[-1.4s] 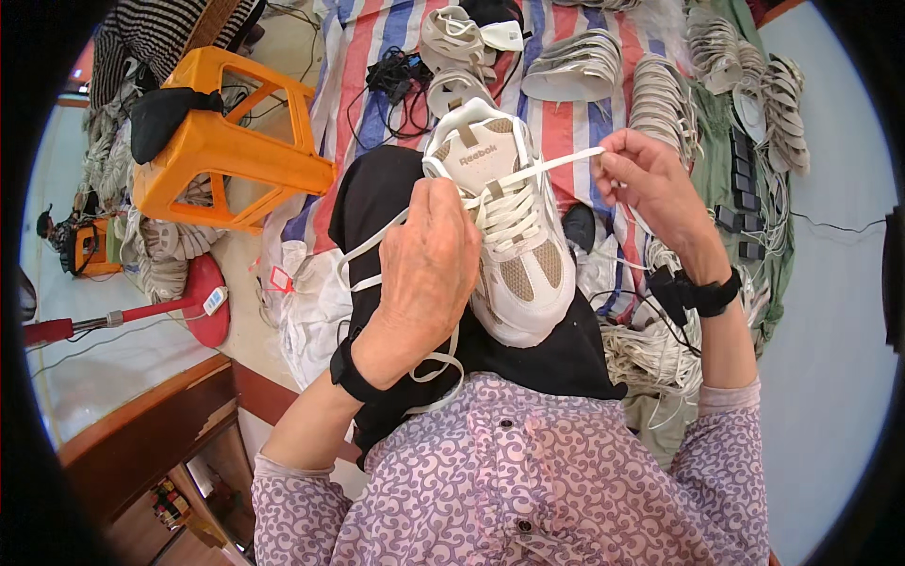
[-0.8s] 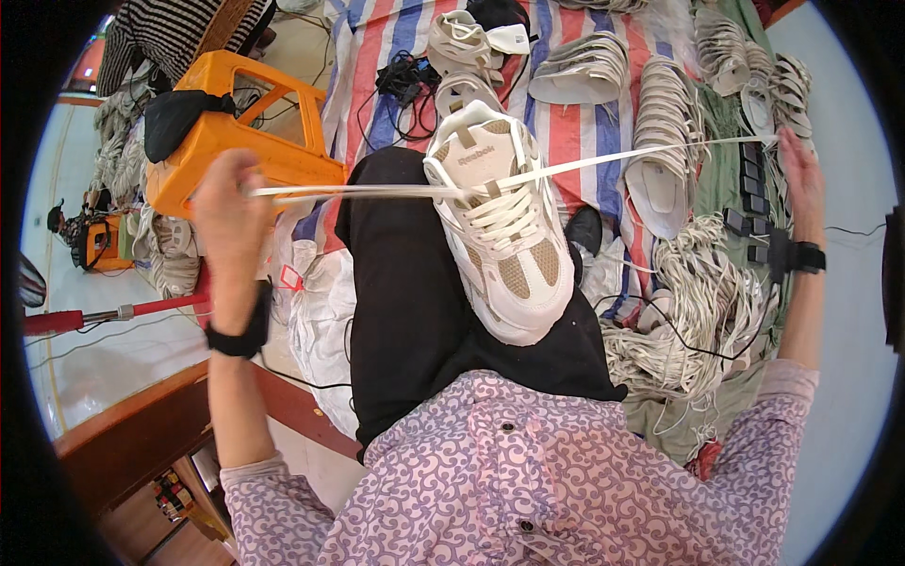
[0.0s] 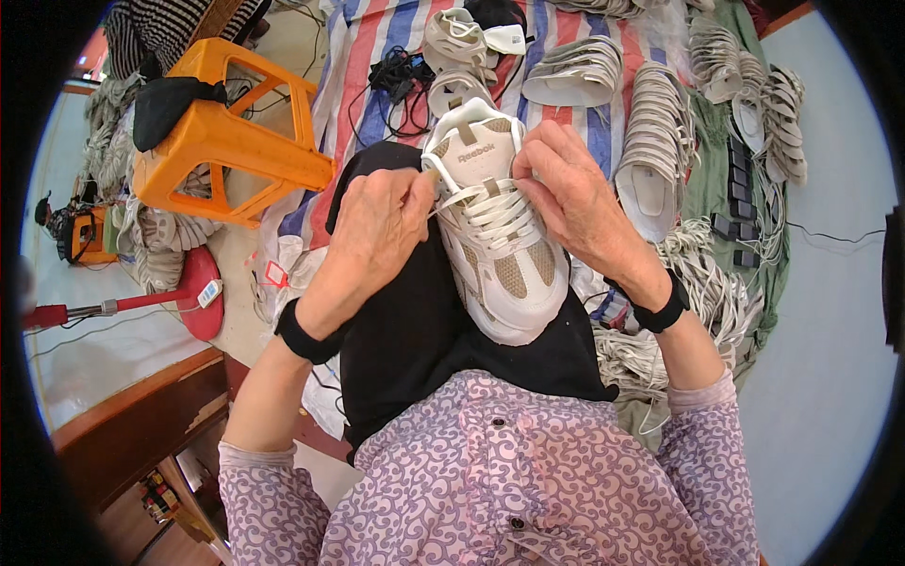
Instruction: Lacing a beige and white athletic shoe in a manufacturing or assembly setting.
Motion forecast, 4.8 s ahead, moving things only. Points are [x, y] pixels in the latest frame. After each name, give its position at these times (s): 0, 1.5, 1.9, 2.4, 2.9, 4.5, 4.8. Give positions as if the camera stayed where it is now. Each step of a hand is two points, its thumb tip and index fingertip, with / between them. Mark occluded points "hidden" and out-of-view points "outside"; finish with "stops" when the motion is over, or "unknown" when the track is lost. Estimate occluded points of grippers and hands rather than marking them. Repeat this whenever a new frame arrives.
white flat shoelace: [492, 205] [492, 221] [510, 225] [498, 208] [490, 206] [476, 225] [501, 203]
left hand: [438, 185]/[427, 198] [77, 371]/[78, 345] unknown
right hand: [528, 180]/[529, 172] [782, 223]/[778, 219] [632, 182]/[626, 178] [549, 171]/[539, 162] [542, 174]/[534, 169] [464, 196]/[464, 183] [513, 126]/[511, 117]

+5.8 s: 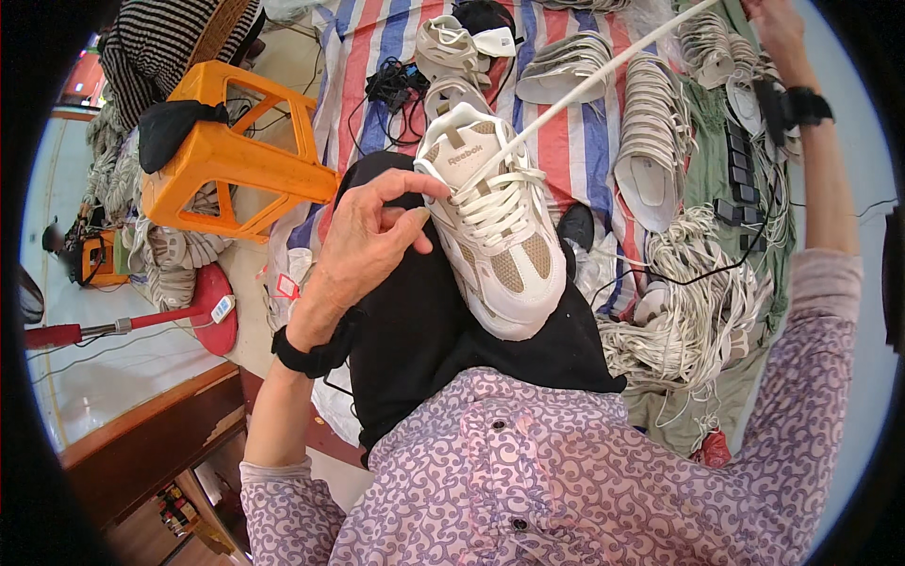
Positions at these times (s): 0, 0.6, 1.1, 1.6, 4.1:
beige and white athletic shoe: [498, 224] [497, 228] [488, 232] [488, 232] [471, 303]
white flat shoelace: [491, 195] [499, 192] [498, 195] [499, 193] [467, 250]
left hand: [427, 208]/[442, 200] [475, 169]/[482, 154] [484, 165]/[490, 151] [481, 165]/[484, 161] [195, 499]/[155, 471]
right hand: outside [522, 183]/[518, 179] [514, 179]/[512, 177] [521, 190]/[528, 180] [798, 168]/[790, 140]

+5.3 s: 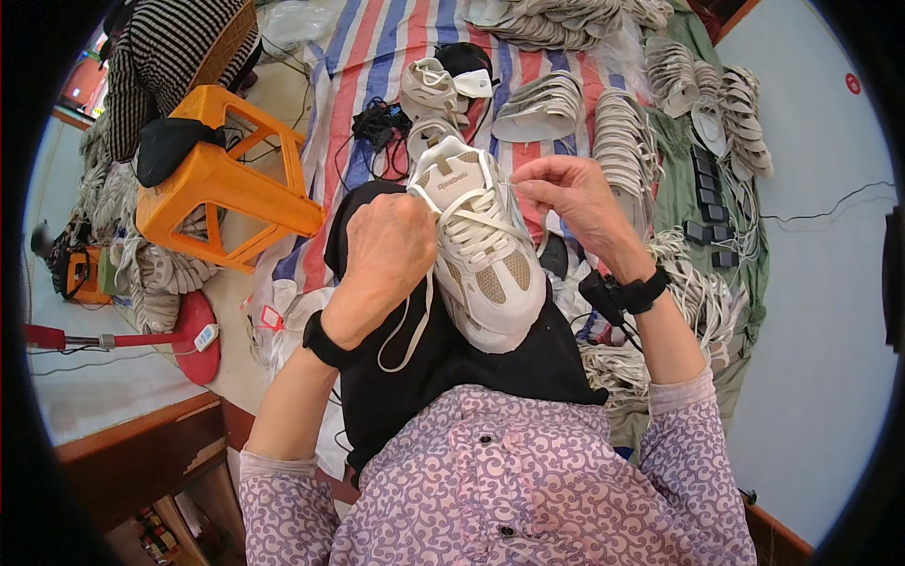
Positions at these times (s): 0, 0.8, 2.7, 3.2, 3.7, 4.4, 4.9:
left hand: [424, 213]/[410, 225] [421, 216]/[412, 229] [447, 230]/[435, 211] [435, 208]/[432, 199] [412, 224]/[426, 217] [467, 183]/[469, 173] [454, 171]/[455, 174]
right hand: [524, 189]/[517, 181] [516, 181]/[506, 178] [521, 84]/[520, 81] [537, 80]/[517, 83] outside [499, 191]/[497, 188] [491, 213]/[497, 194]

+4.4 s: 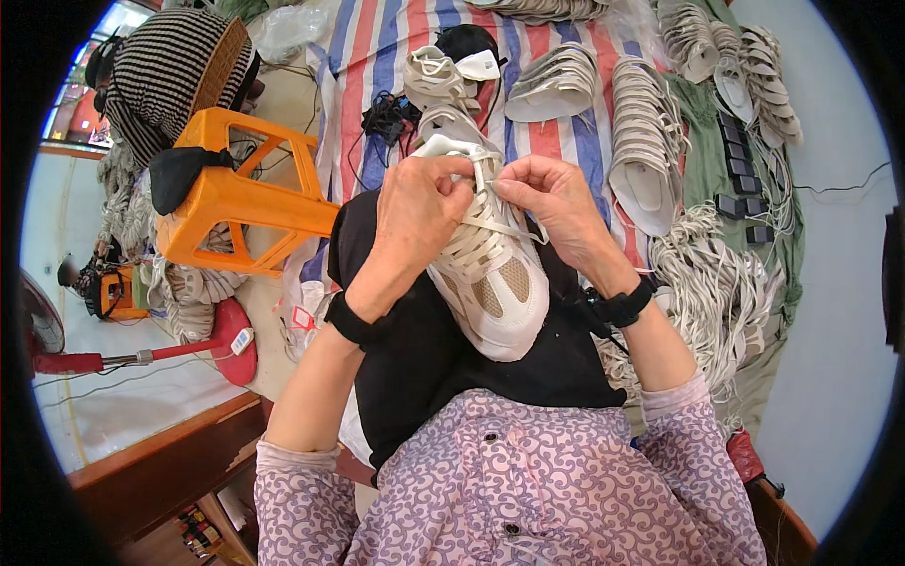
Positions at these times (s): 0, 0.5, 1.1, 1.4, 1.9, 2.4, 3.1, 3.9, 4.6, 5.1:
white flat shoelace: [477, 222] [462, 227] [465, 216] [472, 213] [472, 210] [457, 212] [423, 223] [406, 235] [465, 215] [481, 207]
left hand: [462, 184]/[465, 171] [447, 173]/[450, 174] [398, 178]/[402, 177] [280, 204]/[281, 201] [203, 247]/[206, 246] [178, 205]/[186, 202] [141, 212]/[146, 190] [138, 313]/[144, 279] [397, 219]/[408, 229] [407, 211]/[413, 224]
right hand: [498, 188]/[497, 184] [488, 215]/[492, 195] [478, 186]/[479, 182] [486, 187]/[484, 181] [486, 186]/[470, 178] [489, 195]/[474, 183] [436, 212]/[438, 204] [478, 235]/[458, 228] [755, 165]/[735, 168] [693, 202]/[682, 206]

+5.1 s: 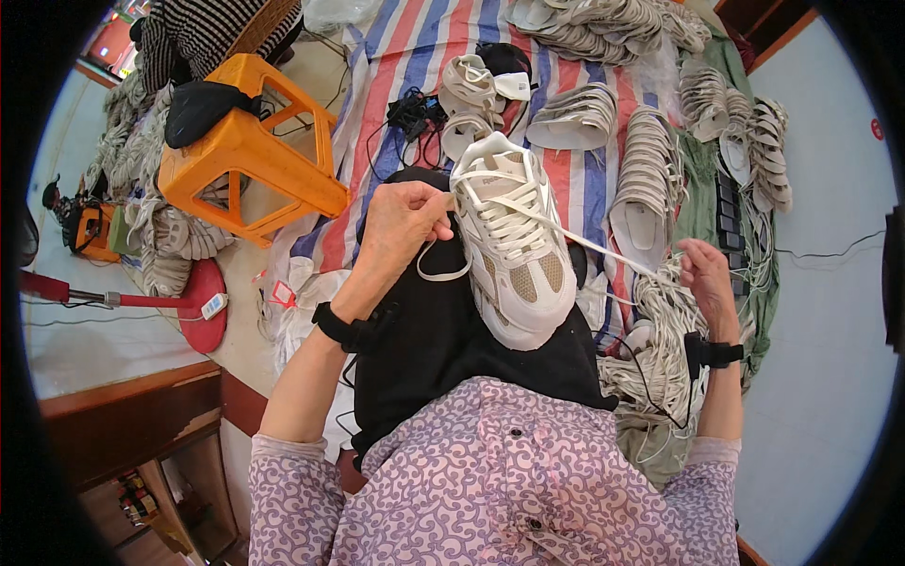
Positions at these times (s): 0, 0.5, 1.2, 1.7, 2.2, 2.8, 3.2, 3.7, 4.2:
white flat shoelace: [509, 211] [506, 212] [505, 213] [505, 212] [506, 223] [507, 232] [503, 233] [520, 218] [509, 234]
right hand: [690, 243]/[680, 245] [563, 183]/[556, 181] [538, 172]/[531, 166] [517, 168]/[516, 150] [514, 181]/[514, 171] [490, 198]/[481, 185] [482, 198]/[478, 191] [539, 130]/[536, 121] [489, 198]/[480, 193]

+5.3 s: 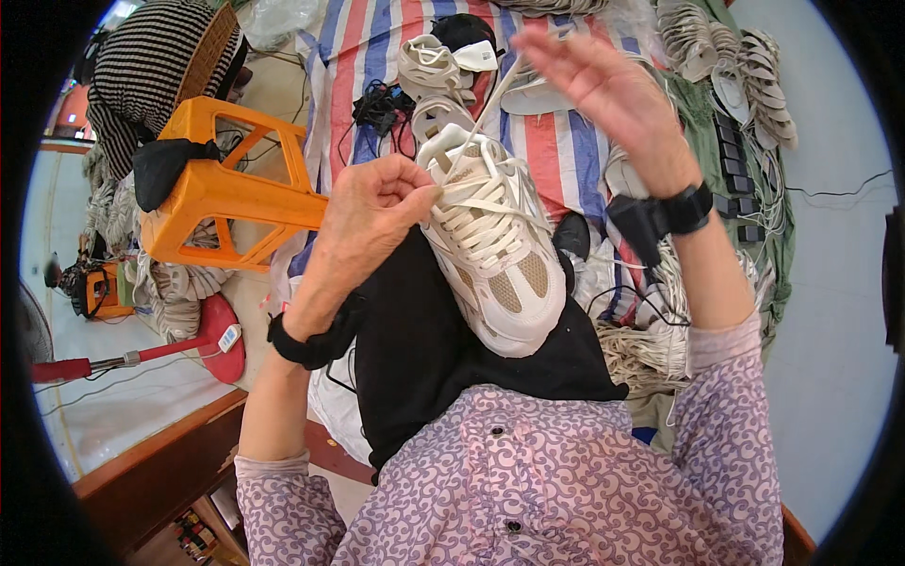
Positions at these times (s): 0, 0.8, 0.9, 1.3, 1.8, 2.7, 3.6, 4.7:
white flat shoelace: [479, 211] [478, 216] [475, 218] [463, 229] [471, 210] [474, 206] stops
left hand: [435, 188]/[431, 191] [470, 164]/[474, 155] [470, 171]/[473, 164] [470, 166]/[461, 166] [297, 173]/[294, 176] [381, 227]/[381, 205] [454, 212]/[456, 209] [440, 220]/[439, 210]
right hand: [578, 28]/[545, 28] [505, 171]/[505, 172] [496, 174]/[496, 175] [487, 212]/[483, 198] [502, 186]/[495, 183] [534, 197]/[516, 183] [494, 177]/[501, 180] [500, 181]/[498, 174]

